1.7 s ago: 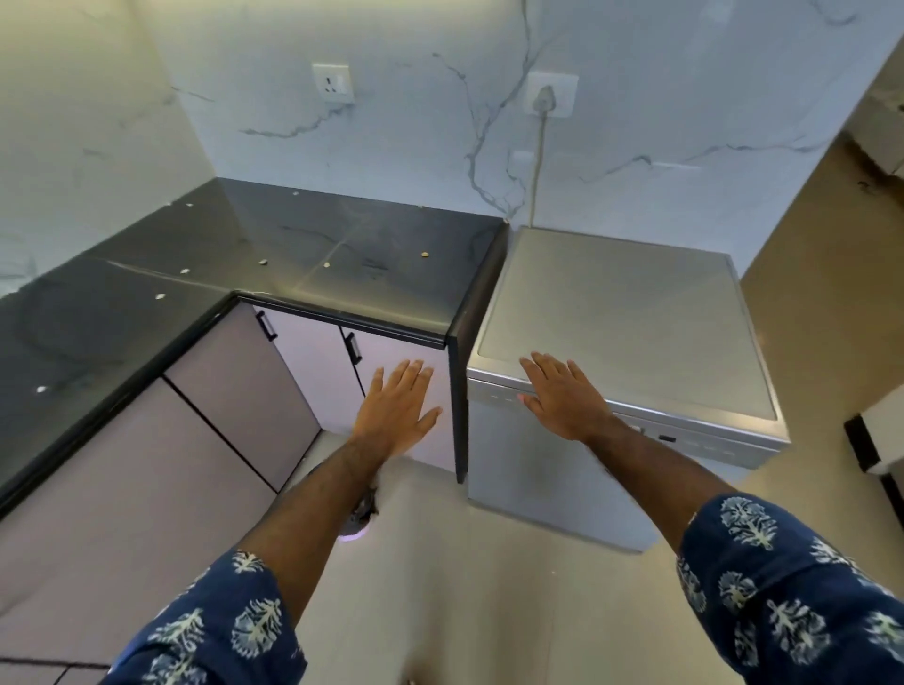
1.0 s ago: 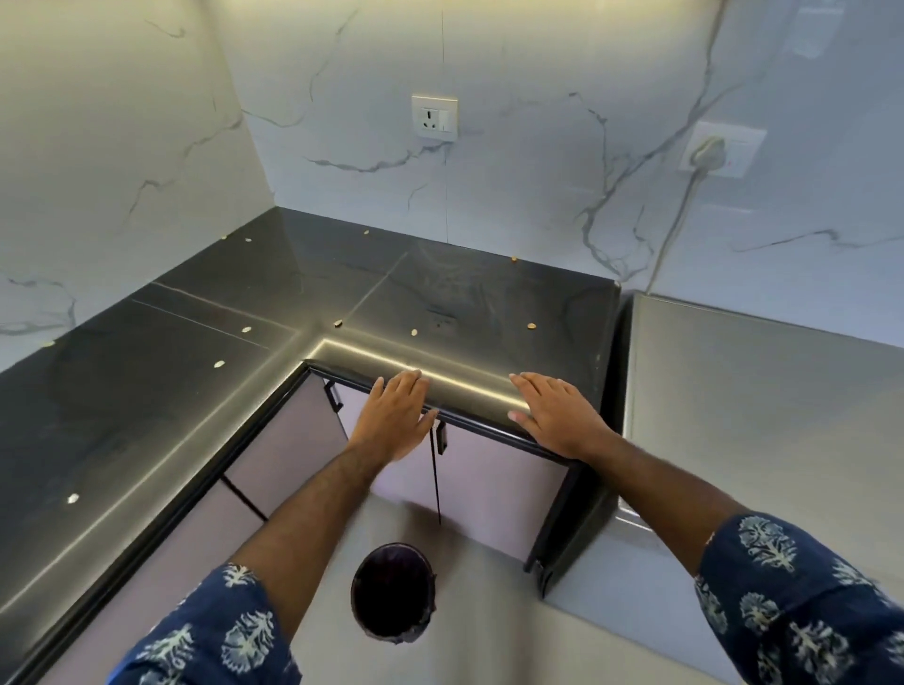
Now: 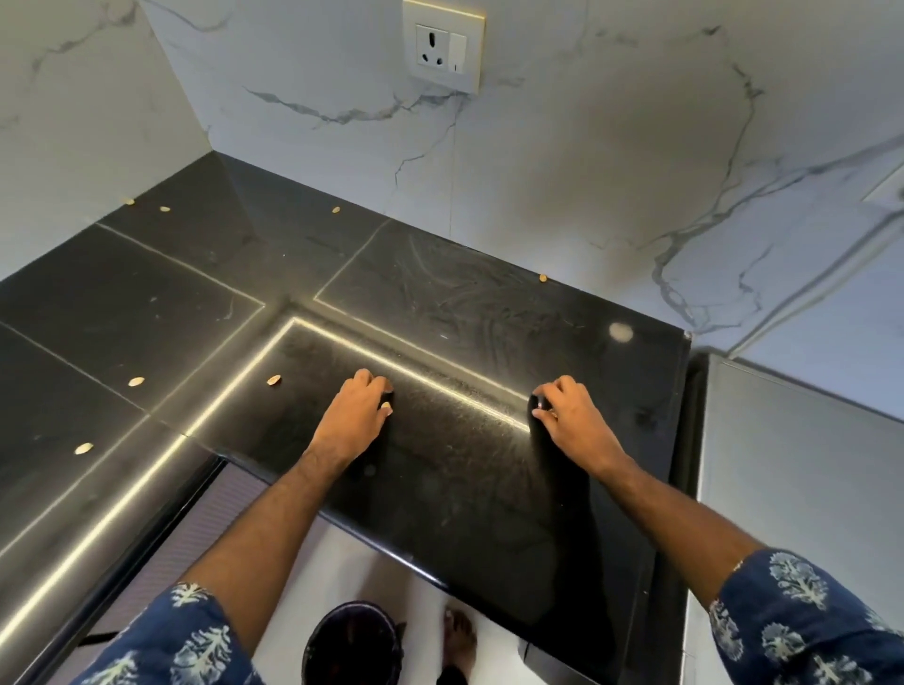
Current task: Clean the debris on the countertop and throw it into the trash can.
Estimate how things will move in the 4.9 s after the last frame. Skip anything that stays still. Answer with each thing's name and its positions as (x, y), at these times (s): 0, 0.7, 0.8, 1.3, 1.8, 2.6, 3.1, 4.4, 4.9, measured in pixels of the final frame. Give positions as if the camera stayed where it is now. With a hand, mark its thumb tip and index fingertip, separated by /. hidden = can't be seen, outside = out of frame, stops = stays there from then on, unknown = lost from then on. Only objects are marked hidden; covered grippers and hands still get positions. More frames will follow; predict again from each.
left hand: (388, 408)/(387, 391) (384, 407)/(389, 402) (385, 412)/(386, 404) (399, 382)/(409, 377) (405, 384)/(411, 369) (358, 385)/(385, 367) (225, 436)/(246, 418) (88, 439)/(72, 449) (85, 440)/(69, 445)
right hand: (537, 412)/(536, 397) (543, 387)/(531, 389) (542, 374)/(528, 378) (520, 337)/(513, 338) (543, 286)/(544, 282) (469, 322)/(483, 324) (285, 377)/(283, 373) (158, 373)/(147, 384) (122, 382)/(132, 377)

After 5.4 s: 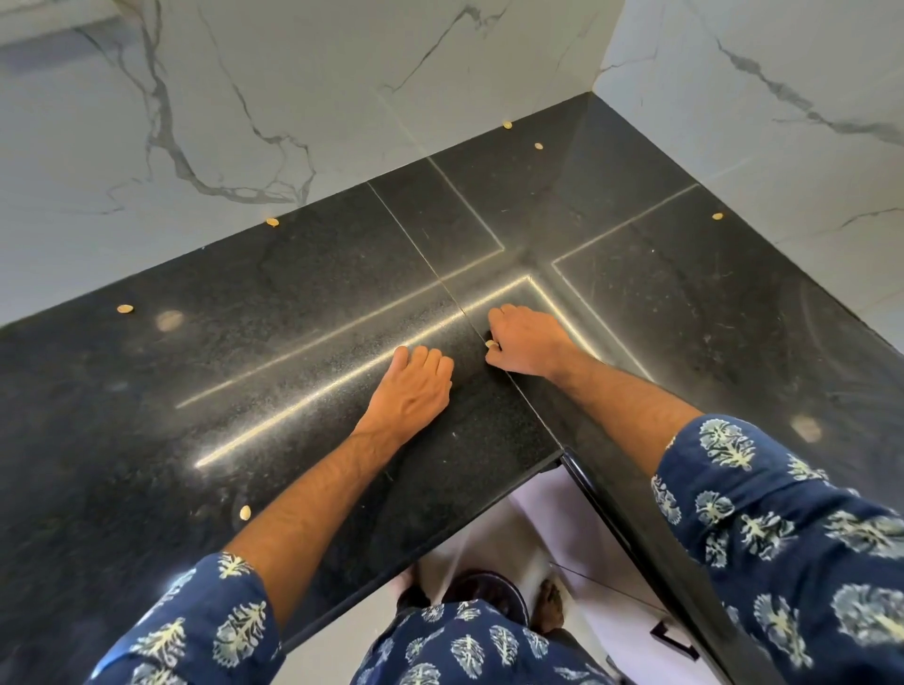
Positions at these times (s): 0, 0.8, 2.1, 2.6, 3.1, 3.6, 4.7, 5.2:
tan nut shell: (490, 343) (479, 358) hidden (375, 528) (376, 533) (383, 515) hidden hidden
left hand: (441, 380)/(432, 383) (414, 414)/(411, 418) (344, 461)/(367, 451) (229, 541)/(233, 551) (262, 515)/(228, 505) (251, 511)/(231, 501) (238, 516)/(229, 511) outside
right hand: (493, 343)/(501, 332) (483, 359)/(494, 351) (461, 409)/(486, 419) (398, 492)/(412, 515) (367, 529)/(399, 511) (368, 495)/(391, 514) (298, 544)/(276, 554) (254, 639)/(214, 640)

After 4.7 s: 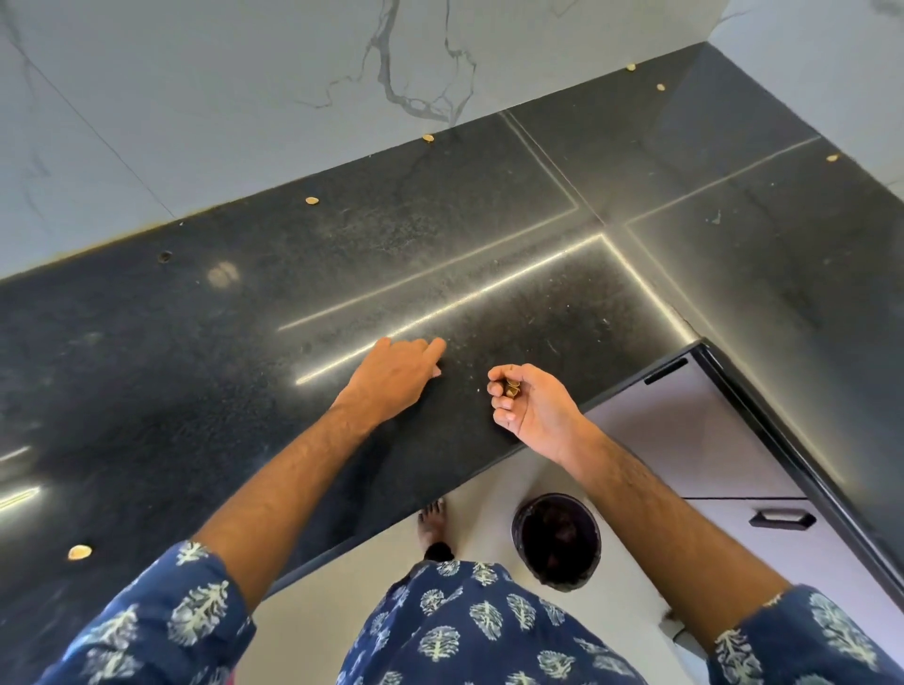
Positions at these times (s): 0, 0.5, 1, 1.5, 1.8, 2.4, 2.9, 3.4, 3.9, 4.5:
tan nut shell: (79, 552) (79, 552) (74, 553) (69, 553) (89, 537) hidden hidden hidden hidden hidden
left hand: (438, 363)/(429, 358) (377, 466)/(376, 461) (71, 550)/(74, 556) (83, 554)/(50, 551) (96, 543)/(75, 536) (174, 449)/(156, 475) (296, 272)/(303, 284) (313, 197)/(302, 192) (307, 193)/(299, 202) (323, 209)/(321, 229)
right hand: (503, 378)/(491, 380) (478, 441)/(448, 437) (323, 471)/(287, 478) (226, 490)/(192, 498) (239, 484)/(206, 490) (294, 453)/(266, 449) (408, 321)/(388, 325) (397, 252)/(381, 262) (427, 151)/(423, 143) (426, 138)/(432, 151)

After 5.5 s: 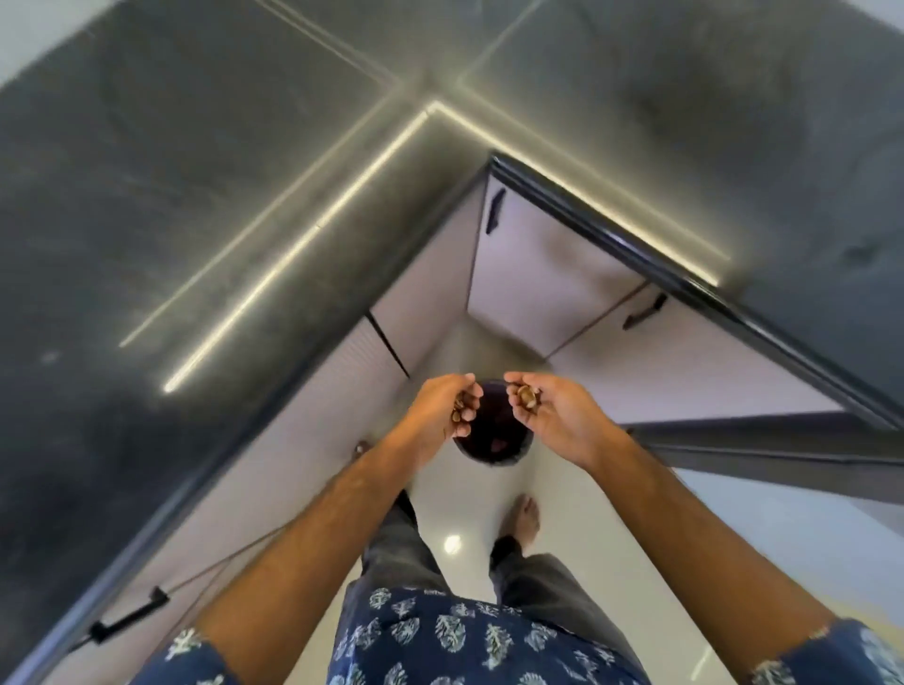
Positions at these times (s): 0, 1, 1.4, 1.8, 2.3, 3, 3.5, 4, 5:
left hand: (471, 379)/(478, 395) (501, 441)/(492, 410) (520, 428)/(504, 377) (506, 276)/(475, 211) (400, 78)/(378, 28) outside stops
right hand: (521, 384)/(505, 383) (516, 440)/(523, 412) (536, 434)/(547, 374) (557, 277)/(561, 197) (470, 43)/outside outside outside outside outside

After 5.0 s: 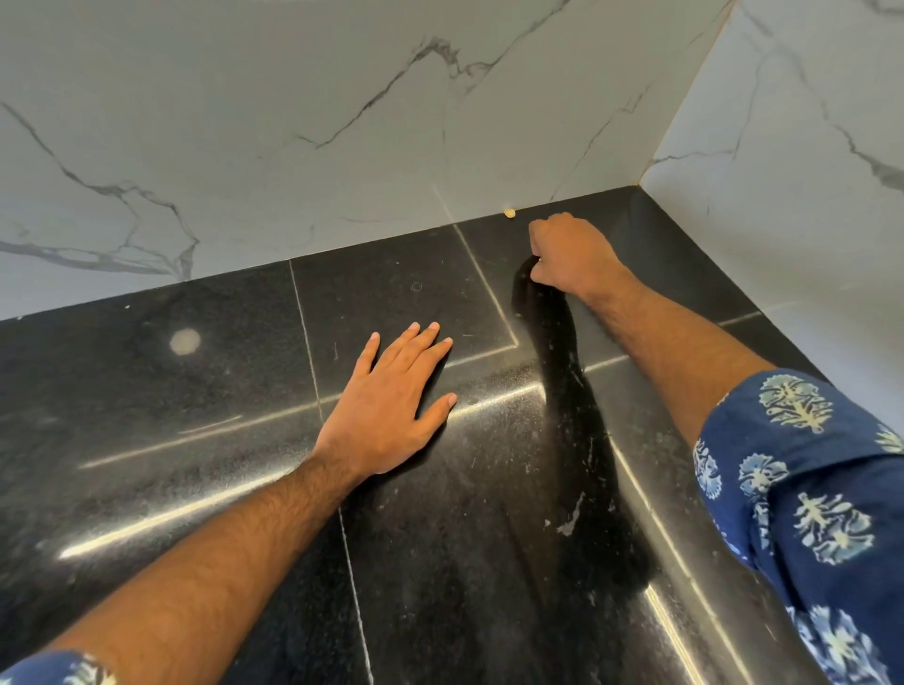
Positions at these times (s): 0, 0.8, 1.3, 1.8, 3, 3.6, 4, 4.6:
right hand: (544, 262)/(543, 250) (498, 298)/(493, 294) (502, 289)/(499, 285) (534, 231)/(519, 214) (858, 424)/(858, 401) (819, 418)/(824, 415) (820, 419)/(842, 430) (684, 357)/(691, 363)

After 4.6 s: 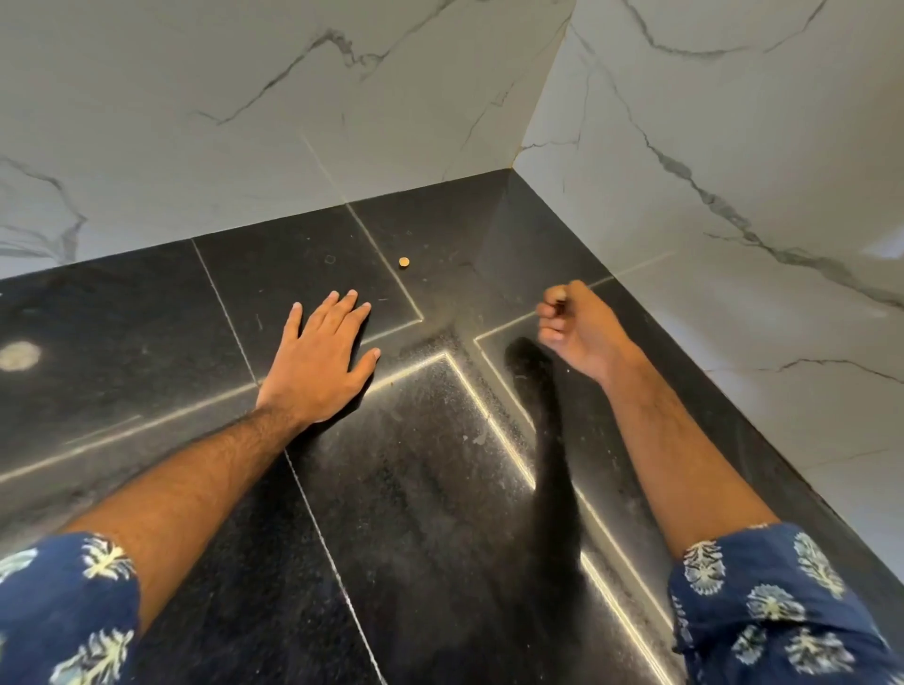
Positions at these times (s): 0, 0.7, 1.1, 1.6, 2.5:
left hand: (375, 345)/(363, 299) (375, 346)/(363, 298) (378, 338)/(347, 272) (362, 353)/(373, 353) outside
right hand: (552, 300)/(557, 303) (395, 262)/(405, 258) (438, 287)/(432, 289) (515, 531)/(483, 501) outside

